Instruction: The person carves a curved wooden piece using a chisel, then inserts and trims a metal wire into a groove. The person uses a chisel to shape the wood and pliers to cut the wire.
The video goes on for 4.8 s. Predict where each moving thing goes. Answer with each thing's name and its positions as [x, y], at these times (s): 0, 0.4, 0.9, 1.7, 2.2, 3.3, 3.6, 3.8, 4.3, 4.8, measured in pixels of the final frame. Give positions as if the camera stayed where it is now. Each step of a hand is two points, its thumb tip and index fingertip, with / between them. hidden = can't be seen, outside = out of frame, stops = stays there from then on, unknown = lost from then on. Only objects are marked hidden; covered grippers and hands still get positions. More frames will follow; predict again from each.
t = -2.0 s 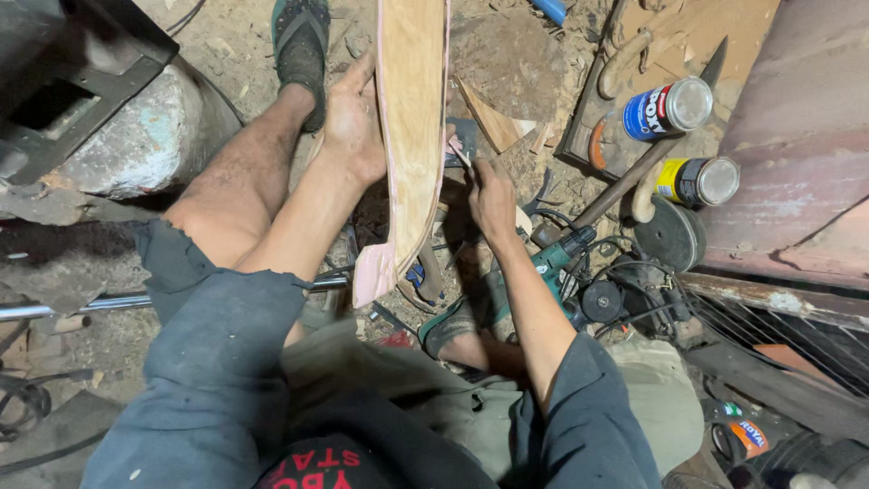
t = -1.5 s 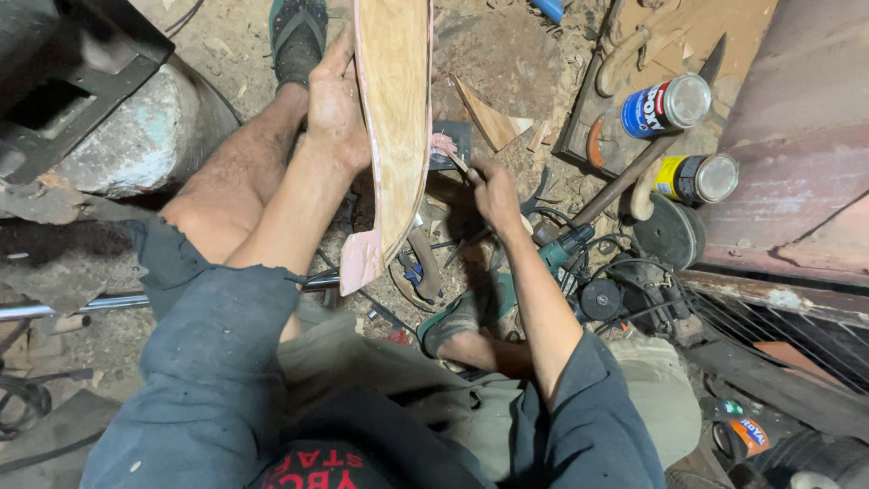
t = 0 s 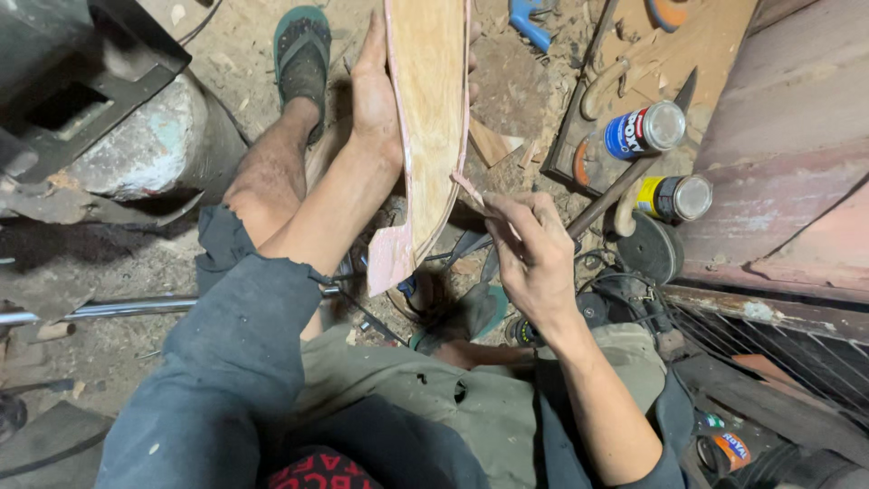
curved wooden sheath piece with pink edges: [432, 133] [432, 133] [431, 133] [386, 145] [392, 152] [432, 112] [435, 117] [433, 116] [438, 121] [435, 124]
thin wooden spreading stick: [485, 206] [491, 223] [479, 215] [458, 165] [448, 166] [498, 211] [488, 209] [489, 210] [500, 204] [488, 238]
left hand: outside/[461, 2] outside/[457, 1] outside/[451, 4] [349, 94]/[402, 104] [356, 108]/[406, 111] [378, 1]/[459, 7] outside outside outside outside
right hand: [491, 221]/[492, 194] [504, 242]/[500, 215] [493, 233]/[486, 206] [462, 168]/[462, 157] [452, 176]/[450, 163] [501, 221]/[500, 203] [486, 219]/[490, 203] [491, 225]/[498, 209] [505, 217]/[509, 196] [498, 249]/[495, 228]

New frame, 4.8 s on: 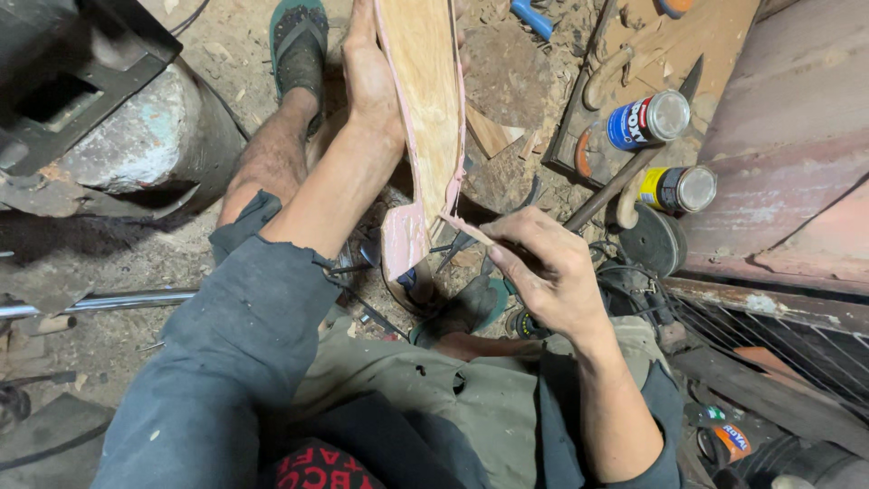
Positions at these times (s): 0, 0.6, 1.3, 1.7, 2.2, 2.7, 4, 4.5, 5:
curved wooden sheath piece with pink edges: [430, 125] [424, 123] [422, 121] [422, 121] [432, 126] [428, 128] [440, 142] [442, 140] [425, 128]
thin wooden spreading stick: [485, 240] [468, 249] [474, 244] [475, 230] [483, 210] [495, 234] [481, 210] [470, 232] [485, 236]
left hand: outside outside/[419, 2] outside outside outside/[443, 7] outside [420, 2]/[457, 41] [420, 14]/[458, 42] outside/[426, 1]
right hand: [495, 251]/[492, 230] [470, 263]/[474, 248] [484, 258]/[486, 239] [485, 248]/[484, 229] [493, 228]/[493, 206] [498, 246]/[496, 228] [493, 231]/[484, 204] [499, 256]/[479, 227] [488, 248]/[487, 226]

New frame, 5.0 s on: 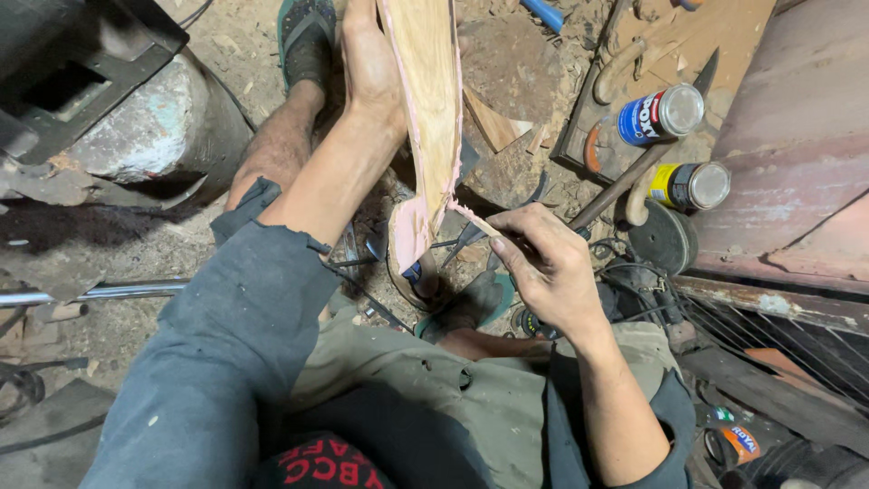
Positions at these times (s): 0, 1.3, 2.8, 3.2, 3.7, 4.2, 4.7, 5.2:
thin wooden spreading stick: [492, 232] [491, 237] [494, 179] [462, 220] [507, 183] [479, 189] [488, 192] [474, 236]
left hand: outside outside outside outside outside outside outside outside/[449, 4]
right hand: [495, 244]/[494, 222] [495, 249]/[499, 233] [501, 192]/[505, 173] [463, 231]/[461, 215] [512, 197]/[516, 180] [481, 202]/[491, 186] [496, 206]/[501, 186] [480, 249]/[481, 227]

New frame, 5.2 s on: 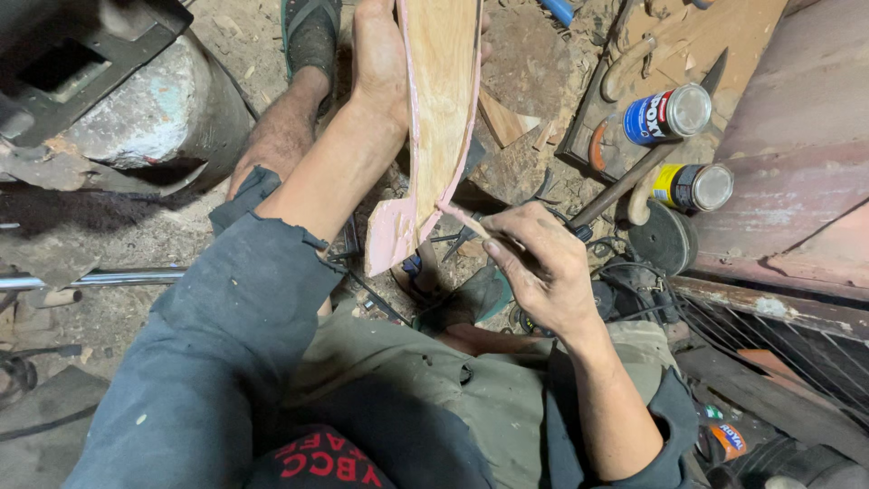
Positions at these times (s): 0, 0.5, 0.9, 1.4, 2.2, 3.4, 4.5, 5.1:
curved wooden sheath piece with pink edges: [440, 122] [430, 124] [420, 135] [422, 136] [423, 117] [422, 124] [412, 137] [417, 115]
thin wooden spreading stick: [482, 232] [519, 181] [474, 181] [487, 172] [477, 177] [450, 177] [484, 194] [497, 172]
left hand: outside outside outside outside/[448, 3] outside outside outside/[433, 22] outside/[439, 3]
right hand: [488, 245]/[490, 223] [523, 203]/[527, 187] [473, 184]/[482, 180] [484, 194]/[494, 178] [500, 191]/[498, 178] [487, 207]/[473, 181] [486, 194]/[481, 202] [504, 190]/[503, 178]

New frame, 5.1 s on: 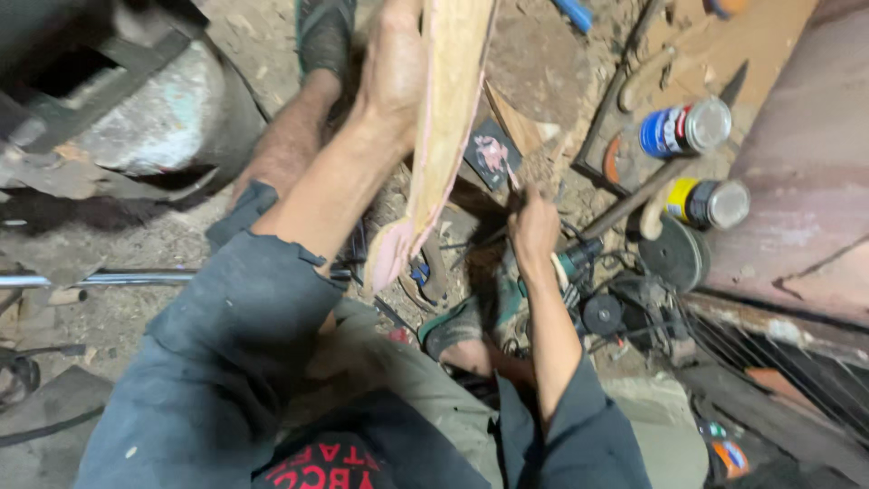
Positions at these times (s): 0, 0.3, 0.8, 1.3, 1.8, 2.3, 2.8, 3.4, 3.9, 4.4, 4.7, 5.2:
curved wooden sheath piece with pink edges: [441, 133] [438, 133] [433, 132] [433, 132] [436, 118] [439, 109] [435, 112] [438, 116] [443, 122] [442, 121] [448, 120] [444, 113]
thin wooden spreading stick: [516, 185] [517, 178] [600, 193] [624, 213] [526, 189] [470, 224] [485, 243] [508, 208] [510, 152] [522, 172] [504, 157] [490, 259]
left hand: outside/[472, 18] outside/[450, 15] outside/[460, 4] outside/[450, 11] outside outside outside outside outside outside outside outside
right hand: [521, 204]/[521, 191] [537, 200]/[532, 187] [500, 207]/[474, 178] [532, 226]/[501, 191] [533, 206]/[538, 194] [482, 241]/[481, 221] [490, 257]/[488, 240] [510, 223]/[509, 206] [513, 171]/[521, 153] [531, 193]/[536, 182] [511, 172]/[516, 152] [494, 270]/[485, 256]

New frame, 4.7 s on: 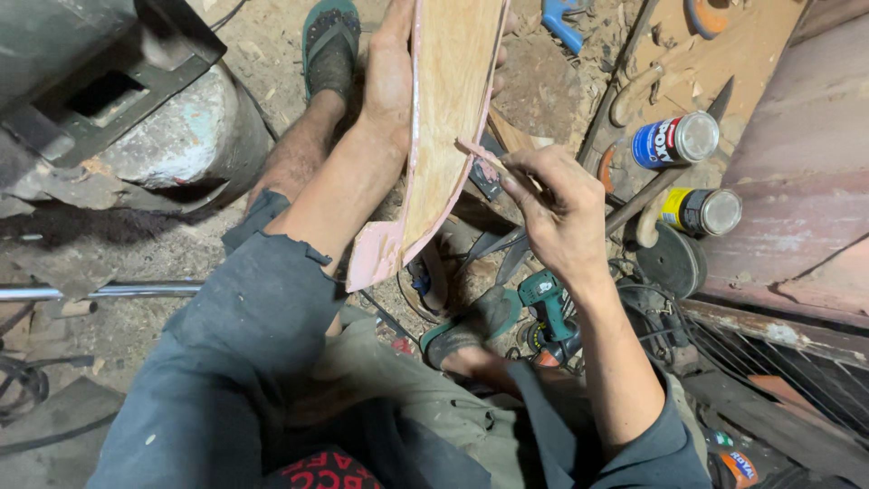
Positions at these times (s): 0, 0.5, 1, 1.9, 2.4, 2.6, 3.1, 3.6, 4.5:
curved wooden sheath piece with pink edges: [445, 133] [442, 127] [444, 147] [440, 151] [431, 154] [431, 154] [439, 150] [521, 138] [468, 160]
thin wooden spreading stick: [498, 166] [488, 261] [557, 182] [486, 197] [552, 176] [524, 188] [521, 184] [565, 231] [525, 188]
left hand: outside/[495, 1] outside outside/[469, 13] outside/[470, 22] outside/[469, 27] outside/[475, 30] outside/[486, 31] [480, 10]/[578, 14] [439, 1]/[518, 46]
right hand: [506, 180]/[510, 160] [492, 271]/[483, 257] [556, 190]/[550, 184] [503, 211]/[497, 192] [551, 190]/[551, 180] [527, 190]/[530, 180] [529, 183]/[537, 172] [605, 198]/[590, 189] [522, 202]/[533, 185]

